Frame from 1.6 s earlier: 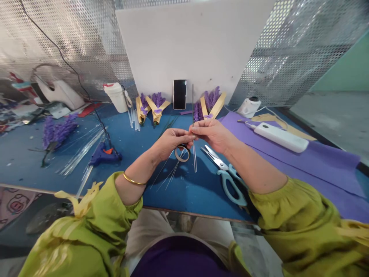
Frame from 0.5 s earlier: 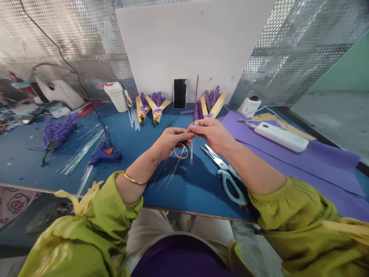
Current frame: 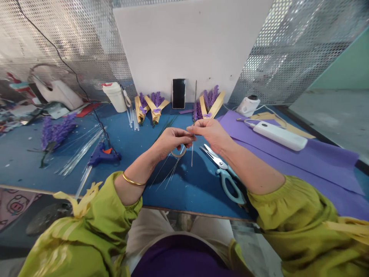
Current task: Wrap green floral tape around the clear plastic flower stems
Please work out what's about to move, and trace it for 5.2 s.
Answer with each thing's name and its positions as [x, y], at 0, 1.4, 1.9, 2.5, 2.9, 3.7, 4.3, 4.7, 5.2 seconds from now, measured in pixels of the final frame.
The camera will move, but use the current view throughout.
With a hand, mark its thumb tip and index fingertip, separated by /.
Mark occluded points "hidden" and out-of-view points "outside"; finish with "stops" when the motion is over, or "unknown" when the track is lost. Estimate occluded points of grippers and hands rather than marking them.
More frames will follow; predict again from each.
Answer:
single thin flower stem: [194, 125] [192, 126] [192, 122] [193, 124] [194, 119] [191, 126] [195, 118] [194, 117] [195, 114]
right hand: [186, 128]/[197, 133] [186, 125]/[193, 133] [186, 129]/[193, 135] [186, 127]/[194, 133] [188, 127]/[192, 132] [186, 125]/[192, 131] [186, 127]/[196, 133] [191, 120]/[193, 130] [186, 128]/[193, 133]

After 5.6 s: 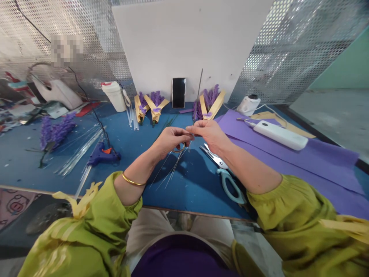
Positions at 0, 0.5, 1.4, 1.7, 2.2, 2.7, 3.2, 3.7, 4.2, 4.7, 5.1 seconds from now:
single thin flower stem: [196, 114] [189, 114] [194, 114] [193, 118] [191, 99] [195, 106] [195, 109] [192, 103] [196, 106] stops
right hand: [185, 127]/[198, 134] [188, 124]/[187, 128] [187, 128]/[196, 133] [187, 125]/[198, 132] [188, 128]/[190, 130] [188, 128]/[195, 133] [186, 128]/[195, 133] [187, 127]/[192, 132] [185, 128]/[196, 133] [187, 126]/[192, 130] [185, 127]/[197, 133]

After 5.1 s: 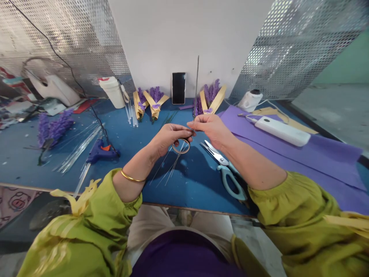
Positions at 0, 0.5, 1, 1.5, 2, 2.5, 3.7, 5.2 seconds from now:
roll of green floral tape: [181, 146] [184, 145] [180, 145] [180, 147] [183, 144] [178, 143] [180, 143] [176, 233]
single thin flower stem: [196, 100] [191, 99] [202, 93] [198, 101] [188, 101] [202, 92] [206, 82] [205, 156]
left hand: [194, 133]/[194, 136] [193, 131]/[193, 133] [193, 133]/[193, 136] [192, 134]/[193, 137] [192, 132]/[192, 133] [191, 131]/[192, 134] [192, 129]/[192, 133] [190, 207]/[191, 214]
right hand: [185, 123]/[198, 130] [187, 124]/[187, 126] [185, 123]/[196, 129] [184, 124]/[199, 130] [188, 122]/[188, 126] [188, 121]/[196, 128] [187, 123]/[193, 129] [186, 196]/[191, 205]

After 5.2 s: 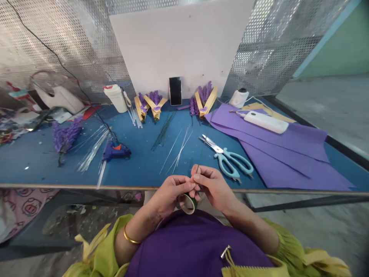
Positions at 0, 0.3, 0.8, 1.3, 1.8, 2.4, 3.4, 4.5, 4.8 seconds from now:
roll of green floral tape: [187, 204] [184, 220] [186, 238] [185, 239] [191, 216] [183, 191] [181, 208] [178, 212] [176, 215]
single thin flower stem: [205, 145] [208, 150] [198, 163] [204, 161] [215, 161] [198, 143] [193, 161] [195, 163] [194, 164]
light blue scissors: [224, 155] [224, 155] [224, 155] [224, 155] [224, 155] [224, 155] [225, 158] [248, 177] [268, 214]
left hand: [196, 184]/[197, 191] [197, 199]/[195, 206] [196, 212]/[198, 217] [196, 218]/[196, 224] [192, 206]/[193, 213] [191, 171]/[192, 177] [187, 187]/[190, 190] [184, 191]/[186, 194] [184, 194]/[186, 197]
right hand: [192, 175]/[197, 182] [191, 189]/[200, 199] [194, 207]/[193, 213] [188, 209]/[200, 217] [191, 198]/[191, 203] [186, 159]/[189, 164] [232, 180]/[229, 171] [265, 197]/[253, 175] [267, 232]/[254, 201]

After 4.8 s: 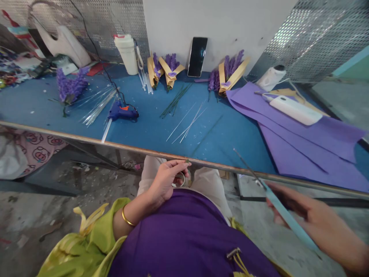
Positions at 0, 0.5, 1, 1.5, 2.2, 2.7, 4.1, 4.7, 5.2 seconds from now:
roll of green floral tape: [178, 180] [179, 179] [177, 179] [171, 184] [162, 133] hidden [157, 128] stops
single thin flower stem: [206, 137] [205, 138] [205, 138] [209, 135] [209, 135] [209, 135] [202, 161] [200, 161] [198, 161]
light blue scissors: [272, 196] [224, 197] [219, 191] [229, 200] [246, 134] [250, 136] stops
left hand: [190, 163]/[190, 167] [188, 165]/[186, 169] [189, 166]/[187, 171] [182, 167]/[181, 173] [176, 128]/[178, 130] [171, 122]/[173, 126] [183, 152]/[184, 157] [182, 153]/[183, 159] [180, 151]/[182, 156]
right hand: [266, 211]/[259, 183] [222, 210]/[212, 191] [217, 200]/[208, 185] [237, 212]/[221, 192] [249, 138]/[255, 138] [195, 164]/[189, 154] [229, 168]/[225, 171] [224, 170]/[221, 168] [243, 172]/[228, 161]

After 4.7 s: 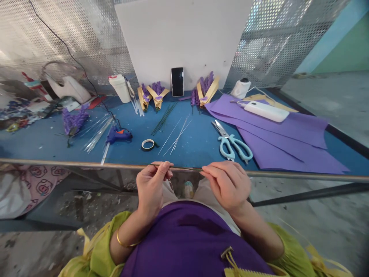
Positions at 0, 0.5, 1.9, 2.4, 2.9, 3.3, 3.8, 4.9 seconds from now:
single thin flower stem: [184, 167] [182, 167] [181, 169] [174, 157] [161, 123] hidden hidden hidden
bunch of green wrapped stems: [163, 119] [163, 119] [163, 119] [163, 119] [163, 119] [168, 112] [165, 110] [198, 111]
left hand: [168, 163]/[170, 168] [166, 161]/[169, 165] [175, 163]/[173, 173] [175, 158]/[177, 161] [165, 124]/[160, 126] [165, 125]/[161, 121] [160, 117]/[159, 119] [191, 124]/[193, 127]
right hand: [206, 172]/[201, 170] [218, 171]/[205, 163] [200, 181]/[196, 177] [195, 184]/[190, 181] [213, 157]/[211, 153] [210, 156]/[208, 154] [212, 158]/[209, 156] [233, 69]/[227, 64]

